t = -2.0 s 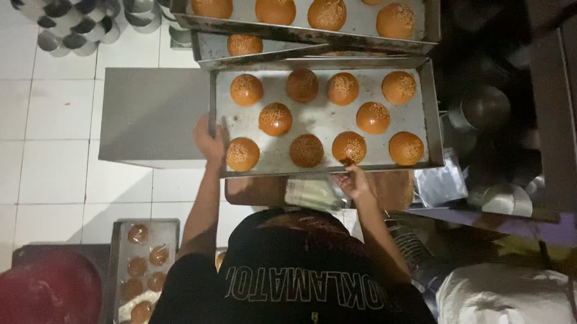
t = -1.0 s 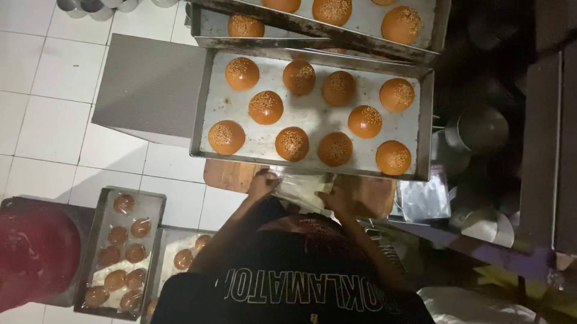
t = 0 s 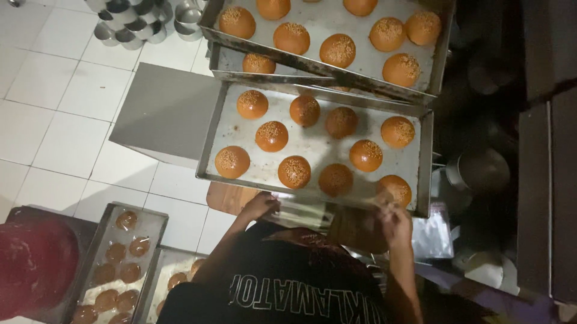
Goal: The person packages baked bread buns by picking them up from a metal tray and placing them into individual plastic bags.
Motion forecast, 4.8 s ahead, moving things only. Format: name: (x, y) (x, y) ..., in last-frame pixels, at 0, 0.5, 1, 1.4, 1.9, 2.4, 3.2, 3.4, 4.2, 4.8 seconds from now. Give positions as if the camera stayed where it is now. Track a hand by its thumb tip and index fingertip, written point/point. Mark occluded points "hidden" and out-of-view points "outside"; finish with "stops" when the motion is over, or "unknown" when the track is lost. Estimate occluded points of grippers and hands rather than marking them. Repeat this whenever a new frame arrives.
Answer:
sesame-topped bun: (394, 191) (394, 191) (394, 191) (394, 191) (394, 191) (394, 191) (388, 181) (392, 187) (378, 155) (312, 139)
clear plastic bag: (356, 205) (303, 144) (292, 142) (311, 147) (309, 154) (302, 187) (305, 174) (300, 168) (297, 114) (308, 112)
left hand: (278, 205)/(277, 205) (281, 149)/(312, 156) (281, 143)/(286, 138) (297, 160)/(298, 146) (290, 167)/(294, 152) (278, 183)/(288, 177) (285, 185)/(290, 181) (279, 177)/(288, 170) (283, 133)/(281, 121) (286, 144)/(289, 125)
right hand: (392, 206)/(390, 203) (293, 187)/(292, 182) (322, 172)/(328, 159) (313, 169)/(318, 166) (303, 179)/(310, 174) (325, 185)/(323, 180) (397, 166)/(401, 173) (395, 172)/(399, 175) (401, 168)/(383, 148) (342, 161)/(325, 144)

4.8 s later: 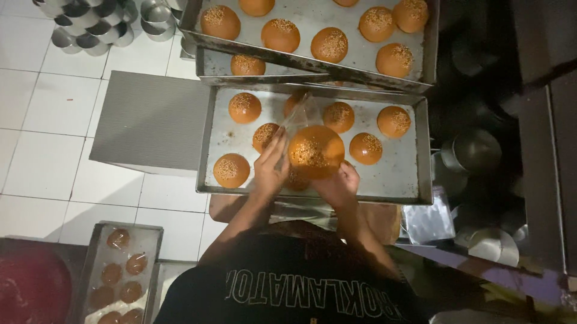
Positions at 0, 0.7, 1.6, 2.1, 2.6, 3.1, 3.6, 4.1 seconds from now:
sesame-topped bun: (316, 152) (323, 160) (317, 157) (313, 159) (308, 153) (308, 157) (306, 156) (304, 168)
clear plastic bag: (303, 117) (303, 133) (304, 143) (307, 148) (305, 152) (306, 151) (304, 153) (304, 165)
left hand: (284, 152)/(285, 133) (286, 168)/(297, 149) (304, 192)/(301, 161) (308, 191)/(298, 160) (296, 179)/(284, 146) (292, 172)/(288, 147) (288, 170)/(283, 145) (298, 181)/(296, 152)
right hand: (341, 162)/(322, 147) (346, 166)/(325, 147) (338, 152)/(318, 143) (330, 145)/(329, 170) (318, 161)/(318, 159) (318, 164)/(323, 160) (320, 163)/(321, 145) (317, 178)/(314, 162)

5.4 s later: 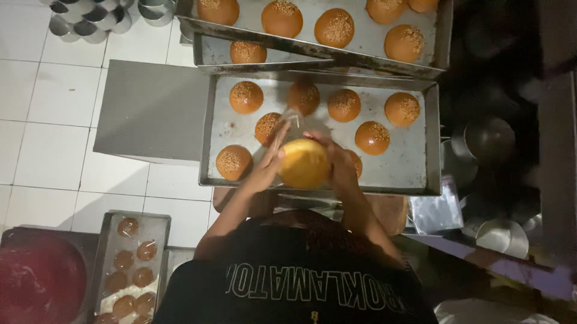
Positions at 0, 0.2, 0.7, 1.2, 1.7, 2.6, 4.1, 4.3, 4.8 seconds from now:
sesame-topped bun: (303, 164) (302, 164) (298, 163) (296, 177) (300, 172) (301, 176) (300, 180) (300, 181) (307, 177)
clear plastic bag: (301, 151) (302, 152) (304, 153) (299, 171) (303, 167) (303, 173) (300, 176) (300, 180) (307, 176)
left hand: (285, 152)/(285, 124) (284, 143)/(290, 126) (274, 140)/(283, 129) (291, 157)/(296, 143) (284, 155)/(287, 136) (268, 147)/(283, 142) (272, 148)/(279, 140) (270, 150)/(278, 141) (267, 151)/(270, 152)
right hand: (331, 144)/(312, 137) (334, 140)/(315, 136) (344, 141)/(357, 127) (297, 147)/(298, 145) (355, 122)/(353, 120) (324, 162)/(334, 162) (350, 157)/(340, 148) (351, 159)/(341, 152) (358, 153)/(354, 158)

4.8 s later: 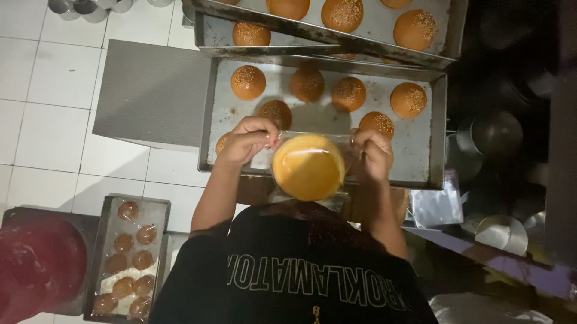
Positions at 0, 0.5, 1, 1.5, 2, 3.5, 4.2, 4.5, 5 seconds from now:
sesame-topped bun: (308, 167) (308, 163) (313, 149) (329, 148) (296, 131) (382, 163) (393, 163) (401, 159) (401, 159)
clear plastic bag: (308, 166) (309, 161) (311, 148) (329, 148) (296, 132) (382, 163) (393, 162) (401, 159) (401, 159)
left hand: (269, 139)/(271, 140) (279, 147)/(264, 143) (266, 112)/(263, 107) (313, 156)/(316, 157) (258, 125)/(285, 116) (311, 189)/(313, 182) (296, 196)/(301, 192) (303, 181)/(307, 184) (304, 182)/(304, 180)
right hand: (362, 144)/(357, 149) (371, 147)/(365, 149) (349, 138)/(365, 146) (302, 152)/(306, 146) (364, 167)/(357, 172) (406, 156)/(396, 153) (409, 160)/(409, 158) (370, 165)/(376, 159) (334, 187)/(337, 184)

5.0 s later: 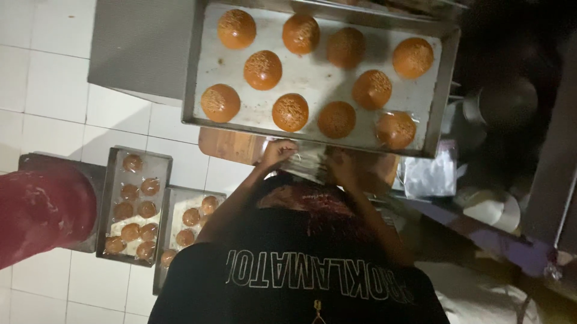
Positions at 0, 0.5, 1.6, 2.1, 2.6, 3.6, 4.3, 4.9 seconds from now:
clear plastic bag: (307, 160) (305, 158) (296, 156) (301, 158) (333, 164) (290, 97) (298, 88) (302, 130)
left hand: (296, 151)/(296, 149) (292, 166)/(294, 157) (278, 149)/(277, 138) (284, 151)/(278, 146) (280, 149)/(281, 146) (279, 85)/(298, 82) (288, 111)/(291, 96) (289, 121)/(295, 103)
right hand: (327, 157)/(331, 154) (326, 161)/(323, 155) (371, 152)/(373, 153) (345, 153)/(349, 161) (360, 150)/(361, 161) (281, 156)/(289, 147) (300, 125)/(308, 117) (311, 138)/(307, 134)

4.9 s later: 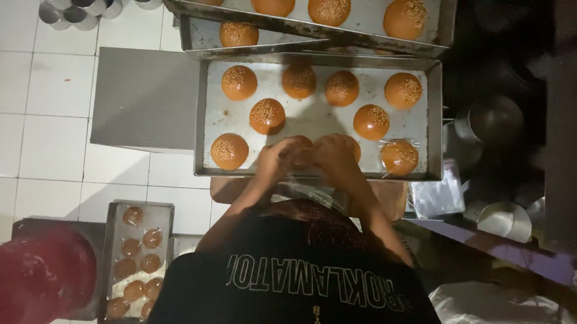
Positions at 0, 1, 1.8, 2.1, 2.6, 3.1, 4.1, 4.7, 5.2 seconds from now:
sesame-topped bun: (349, 149) (340, 155) (330, 146) (310, 142) (308, 136) (303, 138) (311, 134) stops
clear plastic bag: (305, 162) (291, 130) (302, 119) (305, 111) (285, 104) (285, 125) (299, 126) (304, 127) (311, 130)
left hand: (292, 155)/(296, 139) (280, 148)/(278, 131) (296, 133)/(290, 108) (279, 133)/(289, 113) (279, 139)/(292, 121) (283, 157)/(285, 125) (307, 165)/(297, 138) (301, 164)/(292, 139) (307, 163)/(295, 134)
right hand: (314, 169)/(310, 165) (355, 138)/(355, 143) (365, 146)/(340, 130) (342, 140)/(315, 126) (334, 135)/(309, 121) (328, 129)/(304, 120) (335, 124)/(324, 123) (331, 133)/(327, 139) (333, 131)/(334, 132)

